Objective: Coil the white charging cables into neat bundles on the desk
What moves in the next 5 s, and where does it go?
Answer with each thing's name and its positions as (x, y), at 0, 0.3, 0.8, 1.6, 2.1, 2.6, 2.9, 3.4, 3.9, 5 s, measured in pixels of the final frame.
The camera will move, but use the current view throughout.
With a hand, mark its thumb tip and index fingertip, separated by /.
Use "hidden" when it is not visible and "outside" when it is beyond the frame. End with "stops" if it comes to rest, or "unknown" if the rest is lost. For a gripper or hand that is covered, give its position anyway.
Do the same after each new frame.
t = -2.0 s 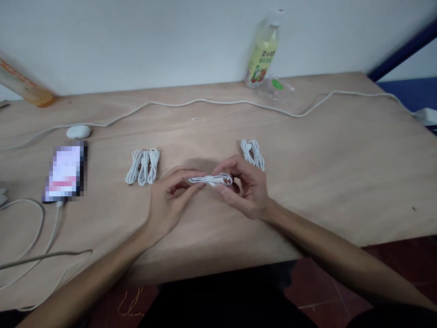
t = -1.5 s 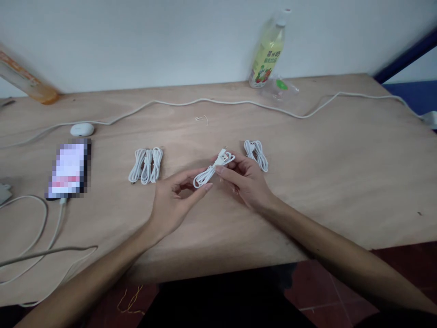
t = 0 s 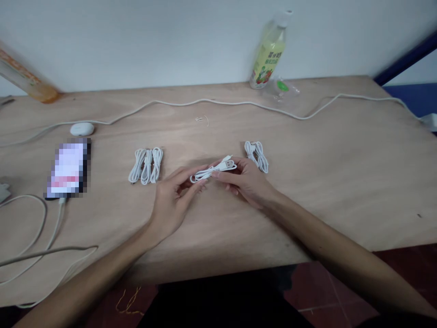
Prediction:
coiled white charging cable: (214, 169) (214, 169) (214, 170) (213, 169) (215, 169) (216, 174) (213, 171) (214, 176) (213, 171) (261, 151)
left hand: (206, 180)/(210, 166) (207, 180)/(210, 167) (206, 181)/(210, 168) (205, 179)/(209, 169) (206, 180)/(211, 174) (217, 196)/(216, 184) (215, 187)/(219, 178) (217, 187)/(223, 182) (206, 172)/(204, 172) unknown
right hand: (207, 174)/(208, 171) (208, 175)/(211, 170) (210, 176)/(212, 171) (214, 163)/(216, 164) (218, 160)/(213, 162) (211, 167)/(220, 166) (208, 170)/(215, 169) (207, 172)/(219, 172) (206, 175)/(211, 170) (256, 145)/(259, 151)

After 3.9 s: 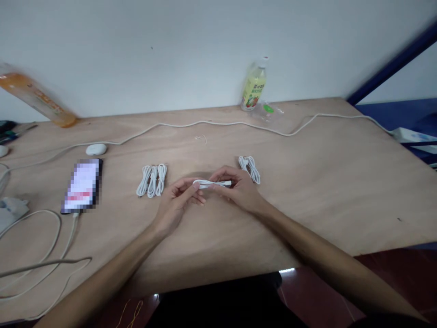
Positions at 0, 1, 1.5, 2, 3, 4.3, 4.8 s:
coiled white charging cable: (212, 184) (254, 165) stops
coiled white charging cable: (161, 179) (161, 179) (161, 179) (161, 179) (161, 180) (206, 170) (205, 173)
right hand: (206, 187)/(210, 182) (249, 160)/(252, 165) (252, 163)/(254, 166) (252, 160)/(252, 164) (166, 179)/(170, 184) (208, 175)/(207, 176) (212, 178)/(209, 179)

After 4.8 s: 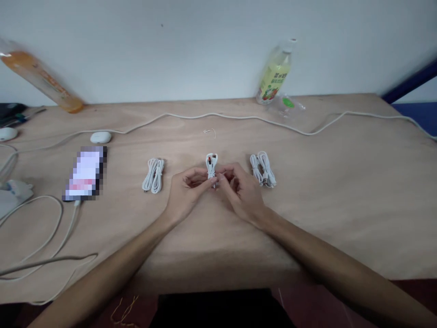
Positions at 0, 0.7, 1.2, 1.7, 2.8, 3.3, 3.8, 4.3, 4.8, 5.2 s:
coiled white charging cable: (212, 170) (215, 174) (211, 176) (217, 179) (209, 174) (210, 179) (212, 179) (214, 176) (210, 176) (213, 180)
thin white twist tie: hidden hidden hidden (219, 180) (214, 171) (214, 177) (216, 176) stops
left hand: (221, 180)/(214, 178) (218, 184)/(212, 179) (221, 185)/(212, 177) (220, 181)/(218, 177) (215, 174)/(209, 175) (214, 175)/(211, 177) (216, 178)/(216, 179) stops
right hand: (219, 177)/(215, 177) (212, 179)/(215, 187) (218, 176)/(214, 184) (222, 174)/(222, 186) (218, 173)/(218, 178) (217, 179)/(215, 178) (219, 177)/(219, 184) (215, 174)/(222, 187) (218, 179)/(219, 188) (221, 177)/(222, 186)

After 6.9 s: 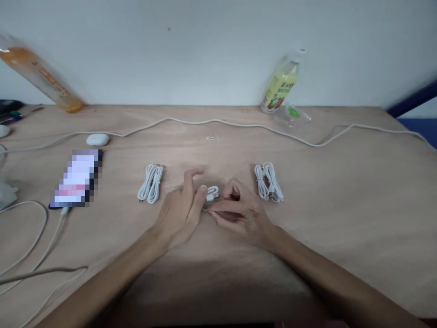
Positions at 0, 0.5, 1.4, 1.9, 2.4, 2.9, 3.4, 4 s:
coiled white charging cable: (208, 194) (209, 196) (212, 199) (185, 179) (190, 181) stops
thin white twist tie: (207, 209) (206, 196) (225, 194) (229, 181) (220, 190) (215, 188) stops
right hand: (212, 210)/(207, 218) (216, 198)/(209, 203) (226, 192)/(220, 200) (237, 183)/(237, 190) (229, 191)/(230, 200) (220, 194)/(218, 192) (223, 189)/(218, 197) (219, 191)/(215, 195)

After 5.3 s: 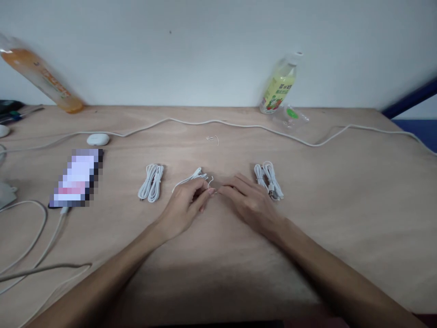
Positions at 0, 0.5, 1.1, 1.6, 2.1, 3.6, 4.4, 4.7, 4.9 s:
thin white twist tie: (213, 187) (212, 187) (212, 189) (216, 194) stops
left hand: (215, 188)/(205, 206) (215, 187)/(209, 204) (213, 187)/(214, 191) (216, 191)/(218, 197) (217, 190)/(215, 200) stops

